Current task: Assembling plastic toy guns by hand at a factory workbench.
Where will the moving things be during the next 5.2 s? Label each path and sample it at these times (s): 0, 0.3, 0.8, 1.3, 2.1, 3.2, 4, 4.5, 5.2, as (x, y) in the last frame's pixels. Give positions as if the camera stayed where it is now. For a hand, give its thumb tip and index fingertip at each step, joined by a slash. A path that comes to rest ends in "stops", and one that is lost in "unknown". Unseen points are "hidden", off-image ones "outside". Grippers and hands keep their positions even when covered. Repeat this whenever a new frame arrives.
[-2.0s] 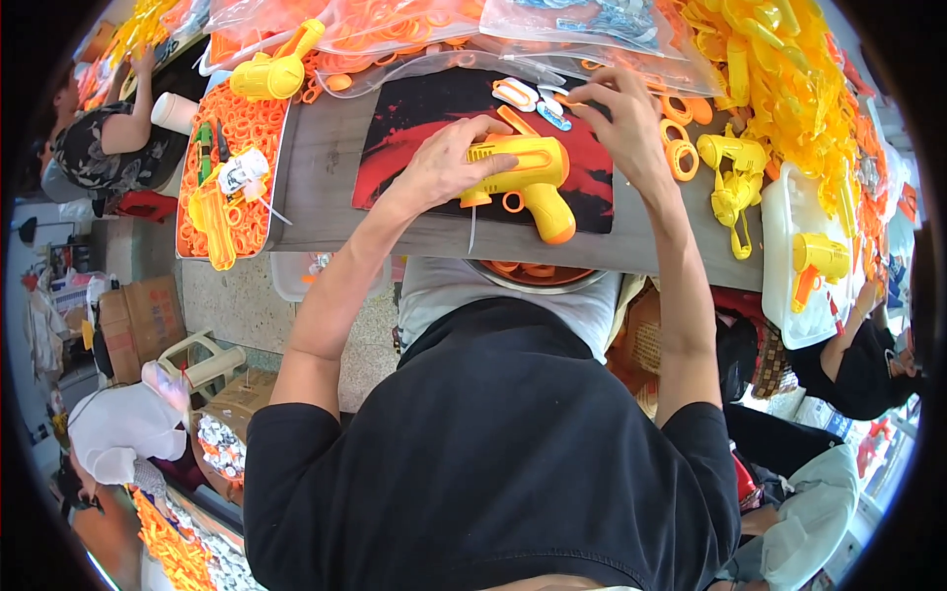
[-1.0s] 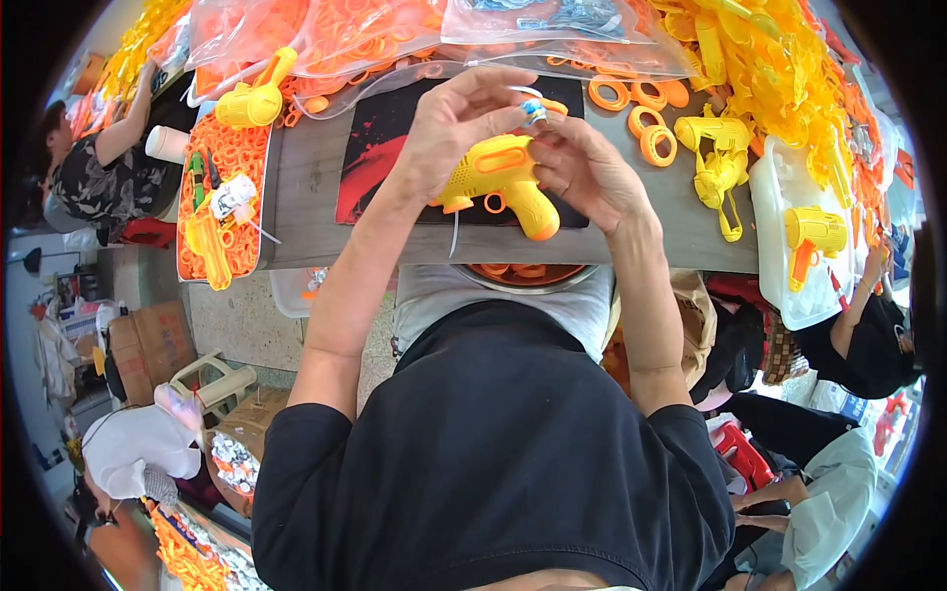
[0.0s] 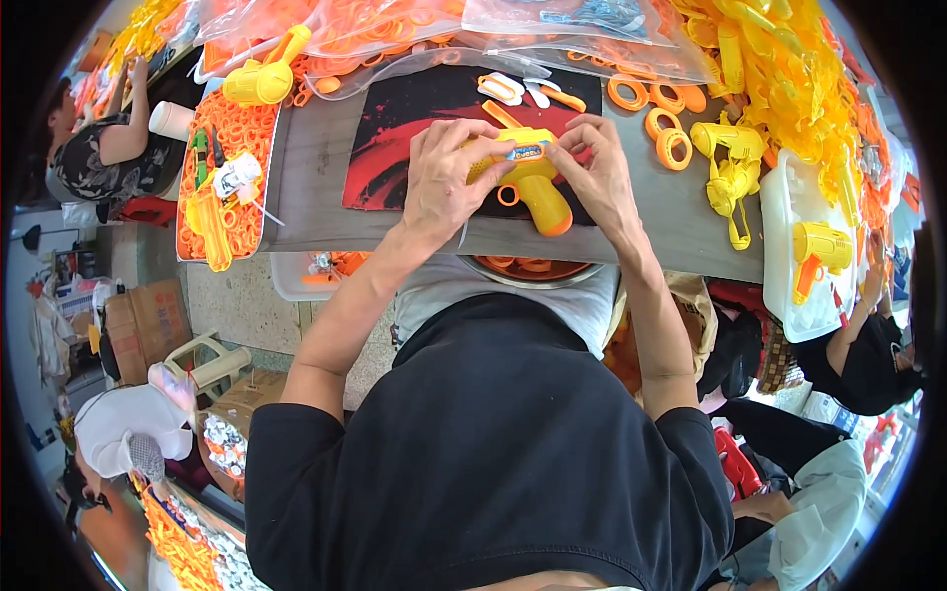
yellow toy gun: (524, 165) (524, 165) (525, 164) (609, 233) hidden hidden hidden hidden hidden
yellow toy gun: (260, 80) (260, 80) (260, 80) (260, 80) (260, 80) (272, 89) (347, 126) (490, 131) (535, 125)
blue oval sticker: (527, 151) (517, 154) (517, 155) (614, 234) hidden hidden hidden hidden hidden
orange muzzle ring: (667, 96) (667, 96) (667, 96) (667, 96) (667, 96) (667, 96) (622, 123) (591, 137) (578, 118)
left hand: (509, 171)/(510, 149) (509, 170)/(508, 148) (509, 170)/(509, 148) (445, 167)/(449, 134) (426, 190)/(432, 173) (270, 62)/(266, 68) (371, 132)/(349, 86) (507, 168)/(497, 85) (549, 168)/(551, 96)
right hand: (549, 152)/(558, 147) (558, 176)/(532, 152) (536, 144)/(529, 131) (630, 254)/(642, 199) (685, 257)/(677, 270) (634, 178)/(636, 179) (645, 148)/(636, 130) (586, 157)/(593, 117) (587, 159)/(568, 88)

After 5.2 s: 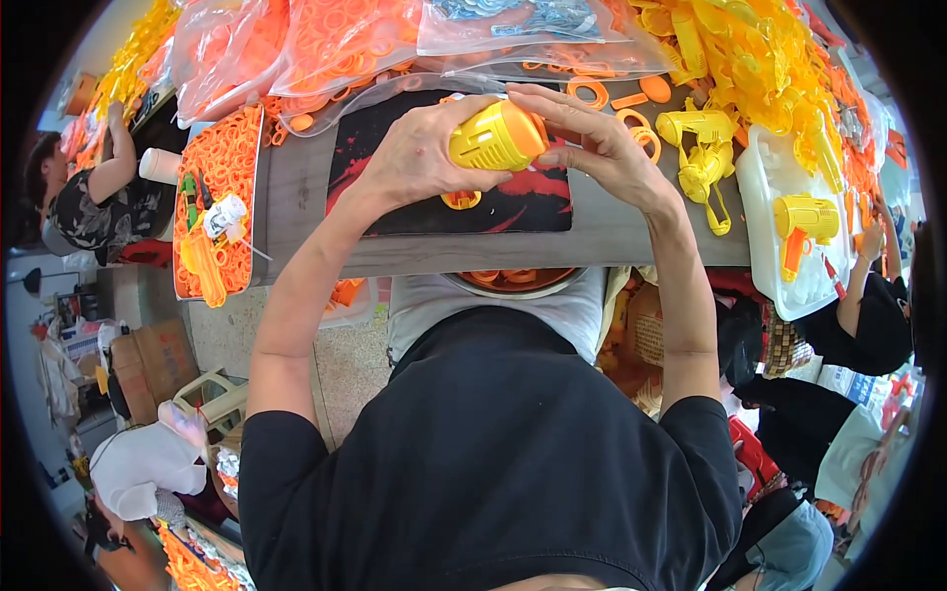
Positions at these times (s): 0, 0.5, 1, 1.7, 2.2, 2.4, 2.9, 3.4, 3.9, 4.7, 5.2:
yellow toy gun: (488, 140) (491, 183) (507, 205) (398, 181) (358, 203) (396, 152) (434, 123) (455, 133) (427, 176) (491, 173) (521, 212)
orange muzzle ring: (525, 127) (533, 172) (538, 212) (394, 124) (317, 142) (344, 103) (394, 86) (400, 90) hidden hidden hidden
narrow orange plastic strip: (518, 108) (518, 108) (518, 108) (518, 108) (514, 155) (525, 133) (480, 146) hidden hidden hidden hidden
orange dome cap: hidden hidden hidden hidden hidden hidden hidden hidden hidden (506, 154) (548, 210)
left hand: (506, 180)/(501, 110) (502, 215)/(531, 129) (505, 236)/(557, 176) (409, 193)/(394, 116) (298, 180)/(363, 142) (337, 130)/(392, 102) (483, 136)/(413, 86) (422, 167)/(358, 101) (453, 203)/(409, 148) (513, 208)/(488, 141) (527, 242)/(544, 170)
right hand: (542, 166)/(512, 99) (575, 106)/(525, 93) (542, 129)/(495, 148) (541, 101)/(541, 96) (538, 156)/(523, 142) (540, 151)/(541, 136) (482, 166)/(488, 135) (462, 193)/(488, 115) (656, 85)/(666, 85) (513, 188)/(512, 134) (533, 136)/(505, 149)

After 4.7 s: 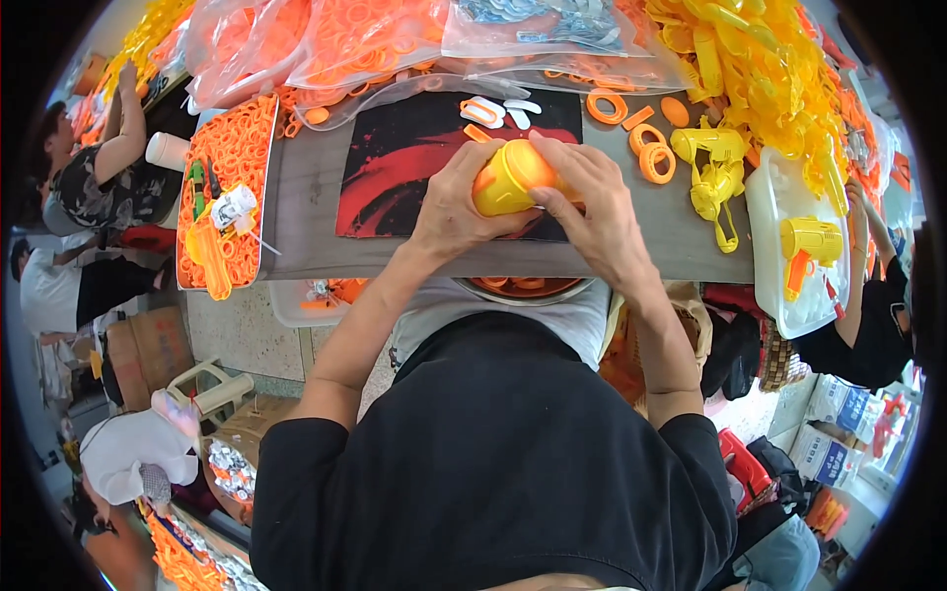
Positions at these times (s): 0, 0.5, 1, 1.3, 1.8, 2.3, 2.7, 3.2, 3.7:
yellow toy gun: (512, 180) (540, 220) (535, 213) (416, 221) (364, 246) (335, 281) (338, 265) (378, 200) (419, 195)
orange muzzle ring: hidden hidden hidden (391, 295) (374, 317) (359, 345) (366, 330) (387, 308) (415, 281)
orange dome cap: (528, 163) (567, 221) (557, 207) (417, 181) (349, 210) (316, 254) (318, 238) (364, 176) (408, 160)
small orange oval cap: (315, 115) (315, 115) (315, 115) (315, 115) (315, 115) (348, 121) (383, 130) (446, 148) (516, 166)
left hand: (531, 215)/(510, 148) (542, 250)/(565, 180) (537, 240)/(552, 174) (433, 233)/(418, 161) (377, 245)/(345, 198) (343, 277)/(308, 244) (346, 260)/(307, 228) (399, 211)/(342, 159) (443, 209)/(392, 136)
right hand: (535, 197)/(536, 143) (559, 147)/(528, 157) (539, 140)/(520, 159) (558, 102)/(555, 98) (388, 114)/(389, 107) (329, 122)/(310, 112) (337, 114)/(316, 104) (460, 126)/(435, 140) (526, 148)/(494, 144)

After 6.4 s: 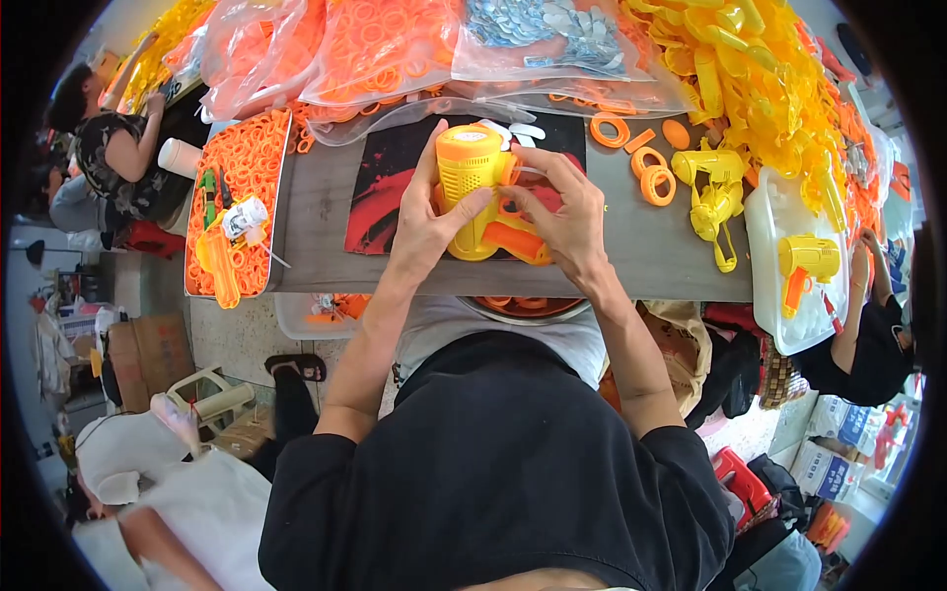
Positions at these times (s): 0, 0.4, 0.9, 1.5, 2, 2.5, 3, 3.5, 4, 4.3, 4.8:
yellow toy gun: (476, 195) (476, 188) (428, 193) (419, 208) (503, 204) (498, 207) (515, 207) stops
orange muzzle ring: (469, 145) (463, 153) (435, 152) (465, 186) hidden hidden hidden (578, 199) stops
small orange oval cap: hidden (532, 271) (432, 284) hidden hidden hidden hidden hidden hidden hidden hidden
orange oval side plate: (489, 132) (489, 132) (489, 132) (485, 133) (509, 190) (487, 187) (506, 198) stops
orange rectangular plastic cover: (485, 161) (485, 161) (485, 161) (485, 161) (485, 161) (485, 161) (485, 161) (500, 159) (493, 160) (436, 158) hidden
small sheet of blue stickers: hidden hidden hidden hidden (487, 133) (487, 133) (494, 135) (508, 132) (464, 118) (435, 110) (504, 141)
left hand: (493, 194)/(447, 124) (507, 187)/(458, 129) (466, 194)/(430, 125) (398, 230)/(385, 189) (495, 213)/(491, 171) (498, 195)/(491, 175) (471, 144)/(484, 126) (489, 133)/(496, 126) (482, 124)/(488, 117) (438, 121)/(443, 106) (498, 133)/(495, 125)
right hand: (509, 196)/(510, 153) (500, 195)/(498, 153) (517, 176)/(516, 162) (502, 139)/(504, 133) (527, 186)/(527, 178) (511, 189)/(516, 182) (541, 150)/(545, 145) (560, 155)/(563, 154) (523, 147)/(521, 141) (462, 157)/(457, 153) (506, 126)/(514, 121)

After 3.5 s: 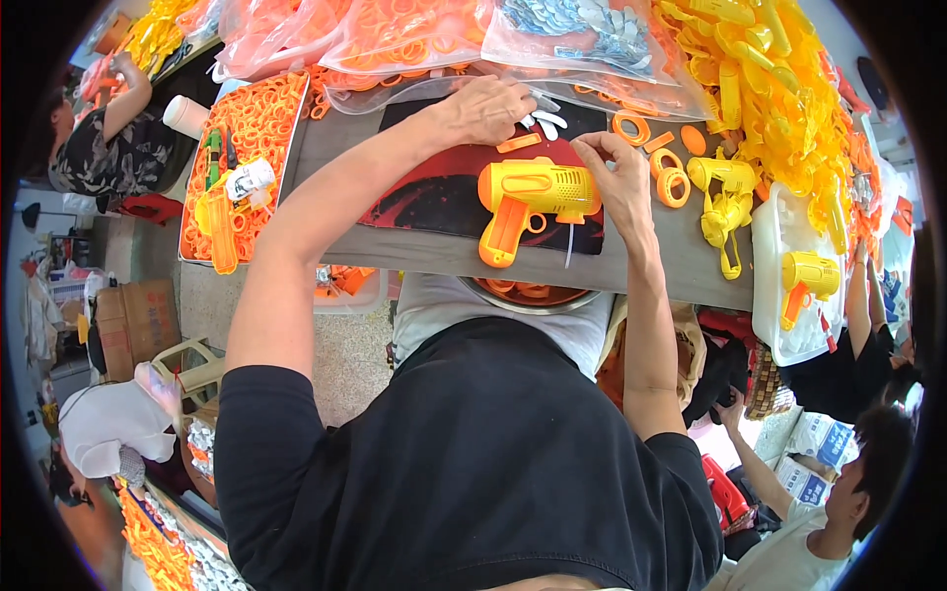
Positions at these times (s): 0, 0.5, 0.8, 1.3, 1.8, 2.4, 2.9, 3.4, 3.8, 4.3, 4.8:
orange rectangular plastic cover: (518, 143) (513, 143) (454, 136) hidden hidden (439, 131) stops
small sheet of blue stickers: (527, 118) (485, 99) (456, 88) (522, 126) (514, 126) stops
blue oval sticker: hidden hidden hidden hidden hidden (511, 103) (569, 142) (568, 184) (531, 184) (520, 182) (522, 183)
left hand: (506, 118)/(515, 111) (500, 108)/(507, 101) (458, 99)/(463, 86) (517, 118)/(514, 110) (499, 125)/(494, 115) (496, 108)/(492, 102) (520, 158)/(523, 128) (514, 195)/(516, 174) (509, 194)/(517, 175) (514, 200)/(519, 175) (508, 204)/(521, 190)
right hand: (580, 146)/(581, 145) (542, 134)/(539, 128) (479, 138)/(473, 134) (526, 112)/(533, 108) (530, 115)/(538, 106) (520, 105)/(528, 101) (588, 149)/(591, 156) (590, 186)/(600, 192) (553, 188)/(569, 183) (547, 207)/(527, 182) (551, 169)/(553, 142)

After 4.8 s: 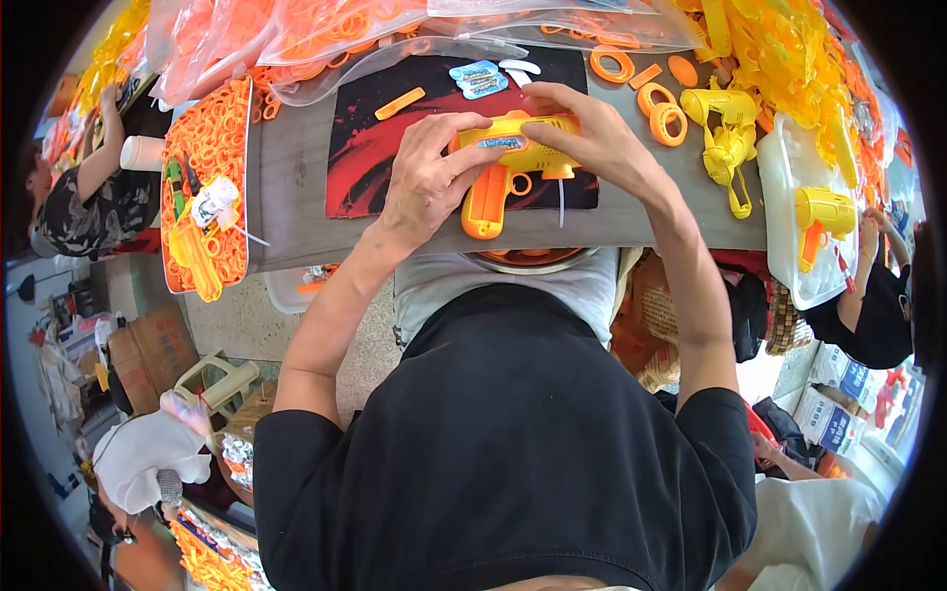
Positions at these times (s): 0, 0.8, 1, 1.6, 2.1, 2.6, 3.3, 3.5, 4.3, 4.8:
yellow toy gun: (506, 152) (491, 132) (502, 157) (512, 158) (504, 161) (506, 155) (514, 157) stops
orange dome cap: hidden (509, 100) (534, 146) (547, 148) (548, 146) (548, 145) (556, 148) (556, 148) (556, 147) hidden
small orange oval cap: hidden (558, 205) (546, 223) (543, 228) (546, 229) stops
orange oval side plate: hidden hidden hidden (529, 89) (500, 147) (505, 144) (514, 147) stops
blue oval sticker: hidden hidden (519, 67) (519, 67) (519, 67) (519, 67) (546, 68) (552, 104) (578, 139) (522, 147)
left hand: (489, 168)/(501, 151) (489, 178)/(465, 91) (485, 188)/(496, 114) (517, 104)/(509, 85) (485, 128)/(484, 104) (503, 154)/(488, 119) (540, 62)/(540, 44) (556, 93)/(554, 45) (505, 163)/(502, 134) (503, 165)/(503, 143)
right hand: (530, 124)/(529, 93) (554, 70)/(546, 64) (552, 27)/(556, 26) (547, 95)/(541, 92) (516, 132)/(523, 129) (541, 75)/(544, 59) (563, 92)/(551, 97) (563, 79)/(562, 79) (604, 136)/(613, 146) (546, 143)/(562, 149)

